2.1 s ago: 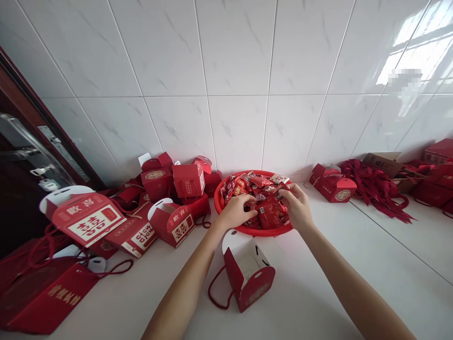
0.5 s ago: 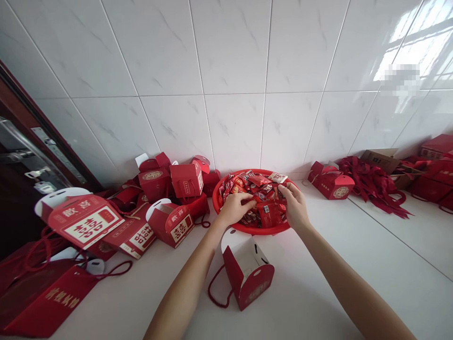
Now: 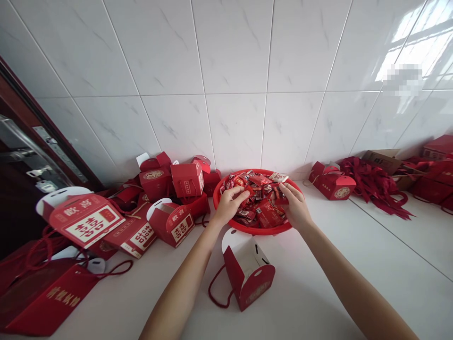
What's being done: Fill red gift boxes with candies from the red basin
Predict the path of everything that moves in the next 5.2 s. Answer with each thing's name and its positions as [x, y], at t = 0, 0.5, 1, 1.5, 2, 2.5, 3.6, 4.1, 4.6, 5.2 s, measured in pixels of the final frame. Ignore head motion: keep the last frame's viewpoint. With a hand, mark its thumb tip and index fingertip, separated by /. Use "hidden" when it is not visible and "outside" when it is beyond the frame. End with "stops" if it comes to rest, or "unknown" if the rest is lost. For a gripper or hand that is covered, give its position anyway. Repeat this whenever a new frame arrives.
pale pink candy packet: hidden hidden hidden hidden [262, 185] [260, 185] [263, 188] [264, 195] [263, 208] [262, 207]
small bunch of dark red wrapped candies: hidden hidden [289, 193] [291, 191] [289, 193] [284, 192] [278, 193] [277, 194] [274, 201] [275, 203]
left hand: [249, 191]/[250, 192] [246, 192]/[251, 192] [258, 207]/[259, 203] [252, 204]/[263, 190] [256, 183]/[258, 188] [254, 185]/[253, 189] [253, 197]/[257, 182] [256, 198]/[249, 186] [260, 203]/[256, 193] [260, 202]/[260, 196]
right hand: [278, 183]/[276, 188] [275, 185]/[271, 187] [287, 180]/[286, 187] [290, 183]/[292, 188] [289, 185]/[289, 189] [282, 185]/[278, 182] [274, 185]/[269, 185] [268, 191]/[268, 197] [262, 198]/[263, 203] [260, 200]/[262, 203]

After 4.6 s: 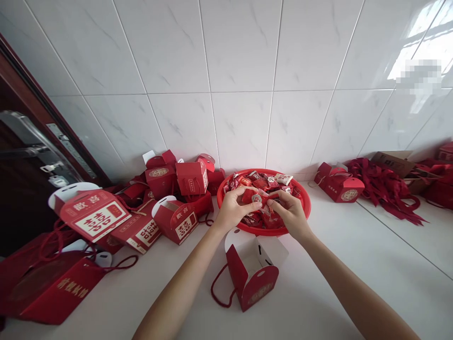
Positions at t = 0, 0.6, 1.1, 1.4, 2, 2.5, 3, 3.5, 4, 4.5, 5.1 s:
red gift box with round gold emblem and cord handles: [252, 275] [252, 275] [252, 275] [252, 275] [252, 275] [252, 275] [252, 275] [252, 275] [252, 275] [252, 275] [240, 298]
pale pink candy packet: [268, 209] [267, 207] [265, 207] [268, 211] [275, 212] [268, 211] [236, 185] [271, 206] [253, 253] [247, 278] [239, 309]
red candy packet with round white logo: [253, 198] [253, 200] [257, 216] [251, 221] [249, 247] hidden hidden hidden hidden hidden hidden
small bunch of dark red wrapped candies: [279, 202] [279, 203] [288, 213] [294, 221] [298, 215] [289, 210] [254, 253] [251, 266] stops
left hand: [264, 203]/[261, 193] [264, 203]/[264, 196] [254, 217]/[249, 216] [246, 213]/[248, 219] [249, 241]/[250, 248] [270, 219]/[267, 229] [226, 185]/[228, 194] [258, 206]/[260, 207] [247, 207]/[251, 206] [248, 230]/[250, 231] [214, 281]/[223, 288]
right hand: [266, 199]/[267, 203] [265, 201]/[266, 204] [270, 213]/[271, 217] [274, 219]/[277, 219] [275, 213]/[285, 213] [275, 197]/[279, 211] [249, 221]/[247, 233] [277, 200]/[278, 197] [254, 248]/[241, 253] [271, 246]/[284, 246] [267, 300]/[268, 276]

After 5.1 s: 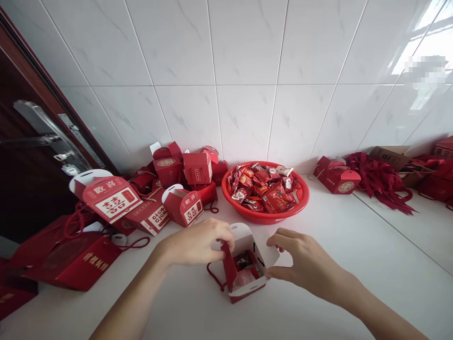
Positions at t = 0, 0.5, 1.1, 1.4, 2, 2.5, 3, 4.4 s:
red gift box with round gold emblem and cord handles: [245, 269] [255, 258] [258, 256] [257, 255] [258, 255] [258, 255] [256, 254] [263, 247]
left hand: [222, 256]/[230, 261] [237, 244]/[248, 238] [252, 236]/[254, 231] [258, 249]/[253, 244] [253, 251]/[252, 242] [253, 253]/[253, 242] [255, 236]/[261, 224] [263, 254]/[258, 239]
right hand: [268, 272]/[269, 253] [260, 257]/[253, 251] [264, 247]/[266, 240] [264, 241]/[267, 239] [269, 236]/[265, 234] [274, 241]/[268, 238] [266, 247]/[260, 244] [263, 227]/[267, 233]

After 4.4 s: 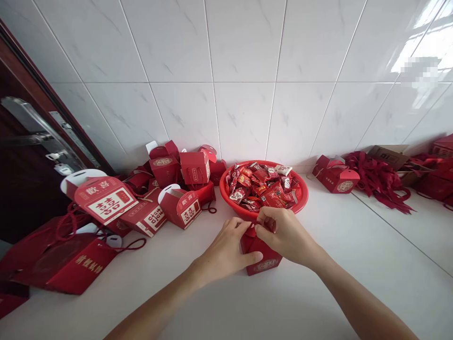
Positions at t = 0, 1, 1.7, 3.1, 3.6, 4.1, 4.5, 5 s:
red gift box with round gold emblem and cord handles: [260, 248] [262, 248] [264, 249] hidden hidden [352, 192] [357, 191] [357, 191]
left hand: [261, 255]/[256, 239] [263, 255]/[260, 233] [260, 240]/[255, 217] [271, 261]/[252, 270] [269, 261]/[254, 272] [270, 263]/[255, 273] [262, 248]/[262, 271] [203, 160]/[197, 173]

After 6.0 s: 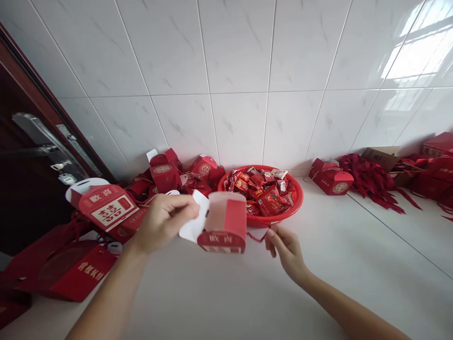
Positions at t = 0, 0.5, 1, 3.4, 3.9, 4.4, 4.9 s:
red gift box with cream double-happiness label: [223, 223] [256, 262] [256, 267] [250, 255] stops
left hand: [200, 206]/[187, 224] [244, 254]/[237, 260] [258, 278]/[257, 247] [257, 191]/[261, 192] [272, 198]/[275, 188] [249, 177]/[249, 174] [248, 175]/[246, 176]
right hand: [267, 230]/[268, 245] [255, 259]/[249, 243] [259, 283]/[267, 254] unknown

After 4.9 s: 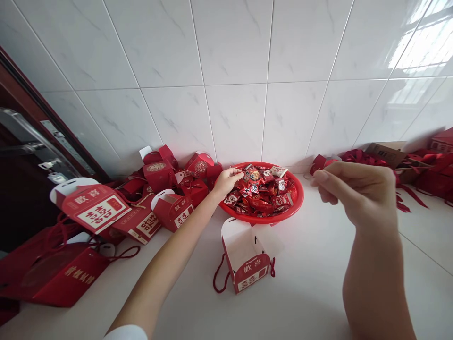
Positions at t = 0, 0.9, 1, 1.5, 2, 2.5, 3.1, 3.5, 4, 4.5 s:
left hand: [245, 174]/[243, 174] [248, 199]/[255, 189] [251, 199]/[254, 191] [247, 191]/[248, 179] [245, 189]/[247, 181] [246, 190]/[248, 180] [246, 195]/[248, 192] [245, 202]/[252, 196] [241, 195]/[250, 195] [238, 189]/[244, 188]
right hand: [313, 173]/[320, 194] [285, 186]/[279, 178] [283, 188]/[275, 175] [278, 191]/[275, 179] [273, 175]/[275, 176] [254, 179]/[258, 189] [267, 173]/[264, 175] [270, 173]/[270, 167] [268, 174]/[268, 178] [268, 175]/[269, 178]

